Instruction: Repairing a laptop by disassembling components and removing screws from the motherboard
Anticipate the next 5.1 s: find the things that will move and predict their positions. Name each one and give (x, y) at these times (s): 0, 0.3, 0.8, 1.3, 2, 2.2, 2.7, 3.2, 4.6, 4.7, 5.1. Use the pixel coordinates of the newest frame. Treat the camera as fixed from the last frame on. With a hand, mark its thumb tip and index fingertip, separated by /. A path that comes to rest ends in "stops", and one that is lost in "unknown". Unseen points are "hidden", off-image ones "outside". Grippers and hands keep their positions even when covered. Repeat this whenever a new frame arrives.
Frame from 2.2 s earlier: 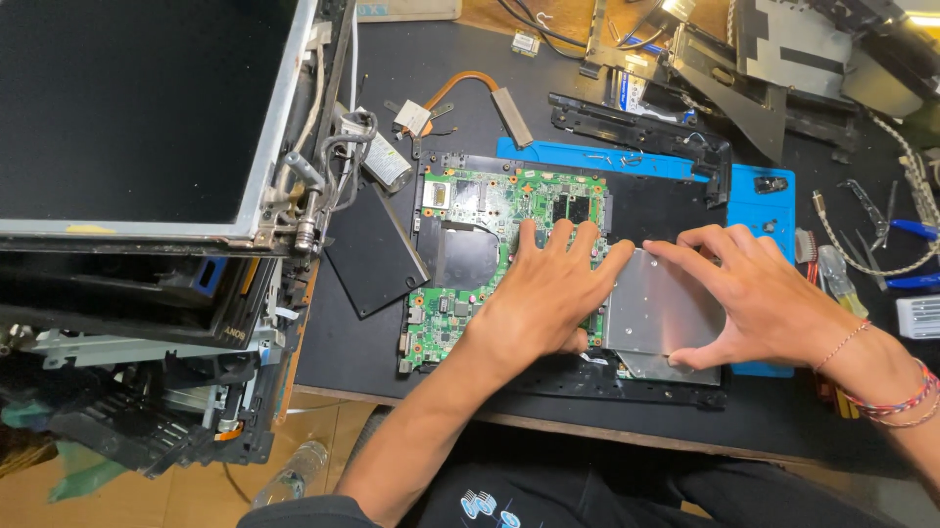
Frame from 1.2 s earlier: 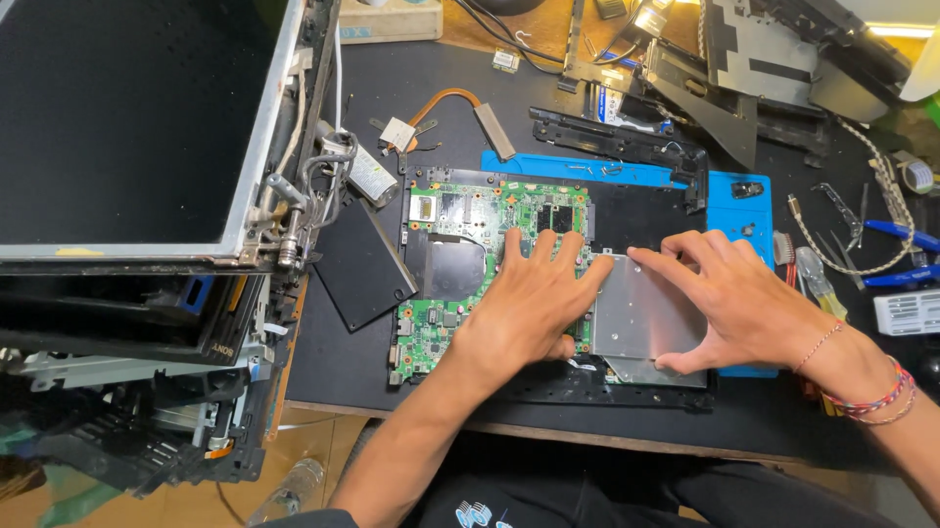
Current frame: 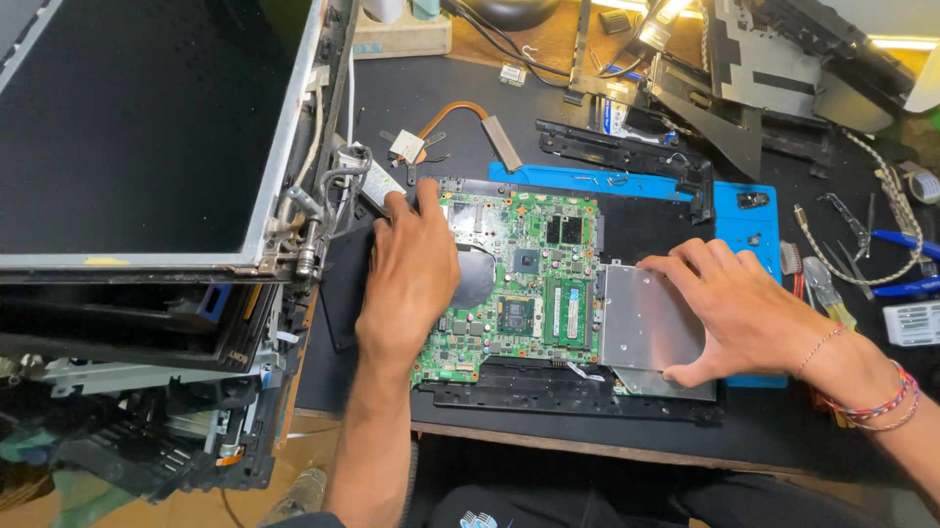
blue-handled screwdriver: hidden hidden (740, 339) (740, 339) (746, 325) (782, 314) (803, 311) (792, 302) (731, 315) (724, 319) (716, 323)
silver optical drive: (658, 327) (664, 333) (675, 340) stops
left hand: (432, 230)/(432, 208) (477, 235)/(450, 191) (531, 250)/(512, 208) (653, 321)/(656, 282) (649, 328)/(653, 293) (647, 327)/(648, 294) (643, 329)/(645, 292) (640, 329)/(646, 291) (686, 301)/(679, 284) (691, 298)/(686, 284) (678, 287)/(682, 283)
right hand: (668, 380)/(644, 269) (673, 384)/(653, 272) (733, 312)/(727, 259) (847, 309)/(844, 325) (773, 346)/(786, 352) (808, 340)/(841, 336) (824, 332)/(857, 328) (804, 319)/(835, 320) (756, 331)/(761, 321) (752, 334)/(753, 323) (738, 338)/(745, 328)

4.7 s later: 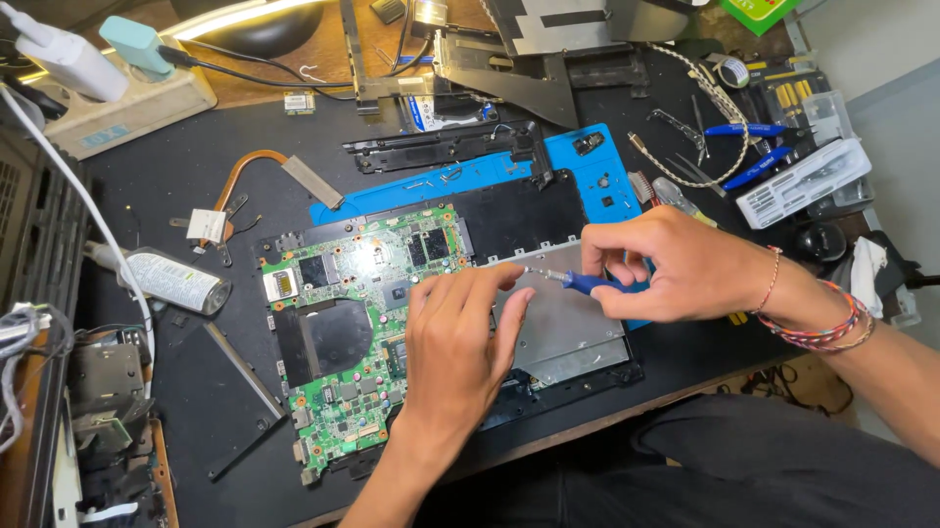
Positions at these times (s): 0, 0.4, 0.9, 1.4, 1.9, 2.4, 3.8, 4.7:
blue-handled screwdriver: (586, 283) (579, 291) (578, 291) (576, 287) (574, 288) (573, 287) (289, 271) (301, 271)
left hand: (525, 292)/(516, 280) (507, 287)/(510, 281) (499, 283)/(505, 280) (499, 286)/(505, 282) (495, 286)/(501, 282) (490, 288)/(495, 285) (268, 368)/(241, 338) (270, 386)/(250, 328)
right hand: (606, 295)/(603, 284) (594, 305)/(596, 293) (592, 305)/(598, 295) (590, 302)/(592, 290) (587, 302)/(589, 291) (581, 302)/(589, 289) (257, 303)/(244, 291) (278, 301)/(270, 283)

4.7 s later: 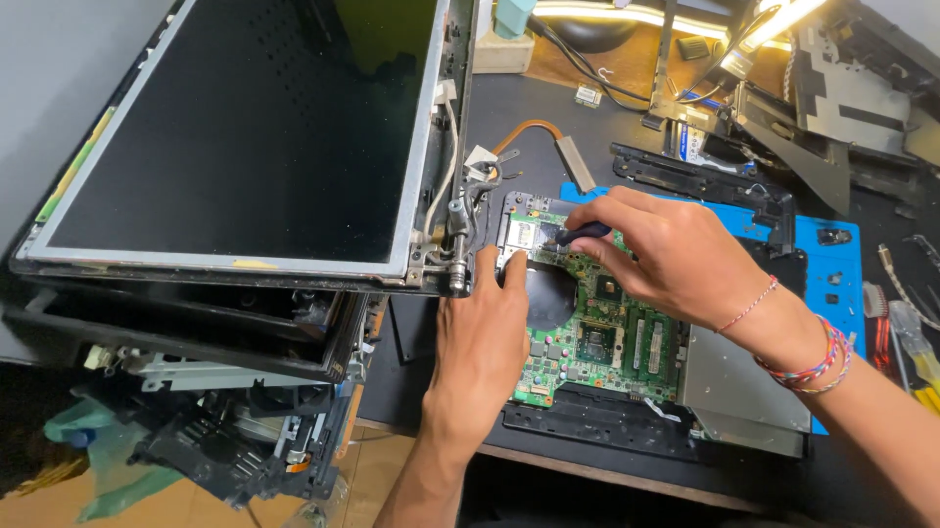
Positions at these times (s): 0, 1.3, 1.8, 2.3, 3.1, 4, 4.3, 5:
blue-handled screwdriver: (583, 232) (551, 226) (545, 217) hidden hidden (538, 214) stops
left hand: (499, 313)/(515, 258) (481, 260)/(493, 260) (461, 232)/(469, 230) (438, 241)/(448, 237) (432, 249)/(443, 242) (434, 245)/(447, 237) stops
right hand: (579, 246)/(577, 229) (543, 242)/(543, 224) (531, 229)/(555, 211) (527, 238)/(541, 219) (526, 219)/(541, 217) (549, 222)/(536, 200) stops

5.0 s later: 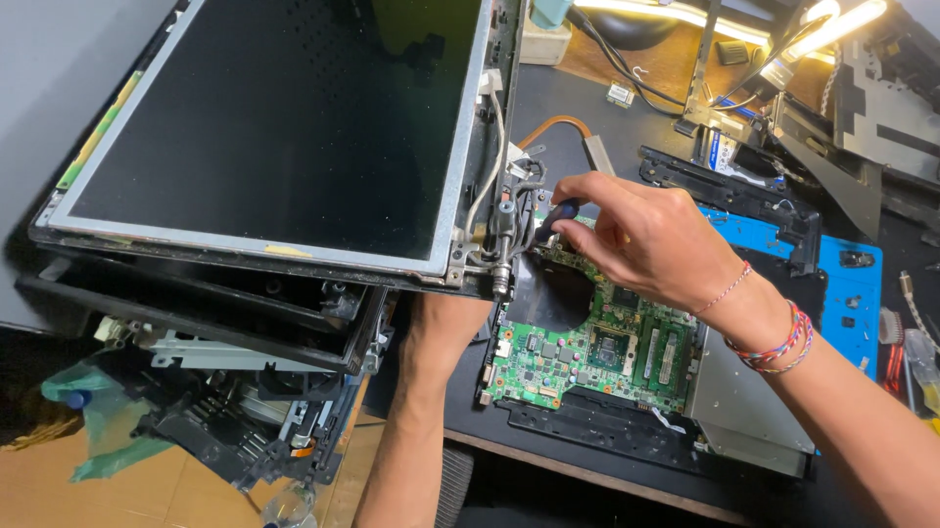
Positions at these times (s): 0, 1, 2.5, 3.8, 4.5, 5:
blue-handled screwdriver: (560, 216) (558, 267) (565, 245) (657, 301) (727, 313) (720, 314)
left hand: (442, 236)/(458, 225) (537, 284)/(566, 254) (549, 268)/(548, 220) (529, 274)/(529, 234) (534, 275)/(528, 233) (526, 283)/(521, 235)
right hand: (568, 226)/(558, 203) (559, 280)/(582, 268) (549, 256)/(565, 236) (639, 307)/(673, 301) (710, 320)/(742, 316) (703, 319)/(737, 318)

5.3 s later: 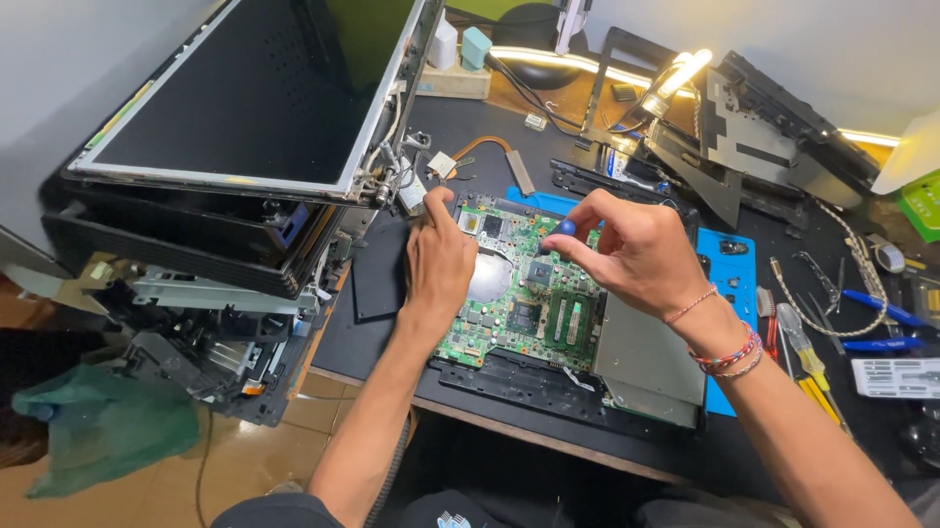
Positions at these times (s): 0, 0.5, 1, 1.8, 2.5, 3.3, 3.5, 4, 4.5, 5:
blue-handled screwdriver: (562, 232) (552, 233) (525, 232) (739, 252) (881, 333) (873, 372) (870, 374) (841, 377) (856, 371) (855, 365)
left hand: (454, 237)/(446, 195) (455, 239)/(444, 200) (444, 231)/(438, 195) (568, 296)/(567, 238) (765, 327)/(785, 295) (753, 316)/(776, 292) (746, 307)/(768, 286) (748, 305)/(767, 285) (786, 353)/(784, 340) (783, 343)/(783, 340)
right hand: (554, 238)/(574, 232) (545, 243)/(564, 238) (518, 239)/(538, 231) (728, 252)/(749, 253) (894, 336)/(907, 334) (898, 380)/(901, 378) (894, 383)/(897, 378) (855, 382)/(863, 377) (886, 382)/(884, 377) (884, 376)/(882, 371)

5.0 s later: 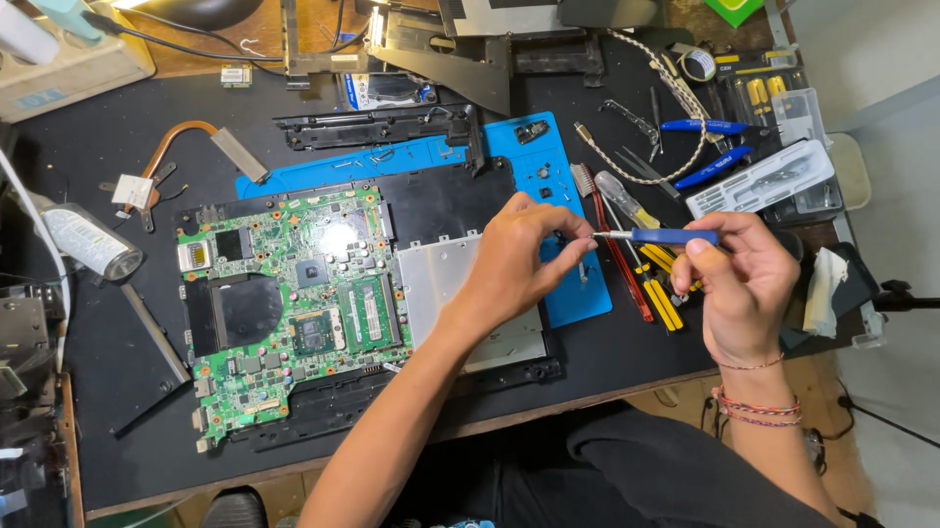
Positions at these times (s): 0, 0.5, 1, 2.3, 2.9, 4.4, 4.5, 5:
blue-handled screwdriver: (665, 236) (661, 237) (660, 237) (427, 409) (152, 268) (92, 264) (81, 271) (94, 252)
left hand: (587, 244)/(587, 240) (586, 242)/(584, 241) (585, 241)/(583, 238) (178, 380)/(157, 349) (149, 341)/(111, 309) (156, 345)/(118, 316) (158, 343)/(123, 315) (118, 291)/(97, 285)
right hand: (692, 239)/(692, 232) (687, 242)/(689, 233) (681, 240)/(685, 230) (458, 415)/(460, 389) (169, 261)/(150, 242) (105, 276)/(86, 257) (100, 280)/(71, 260) (93, 280)/(100, 243)

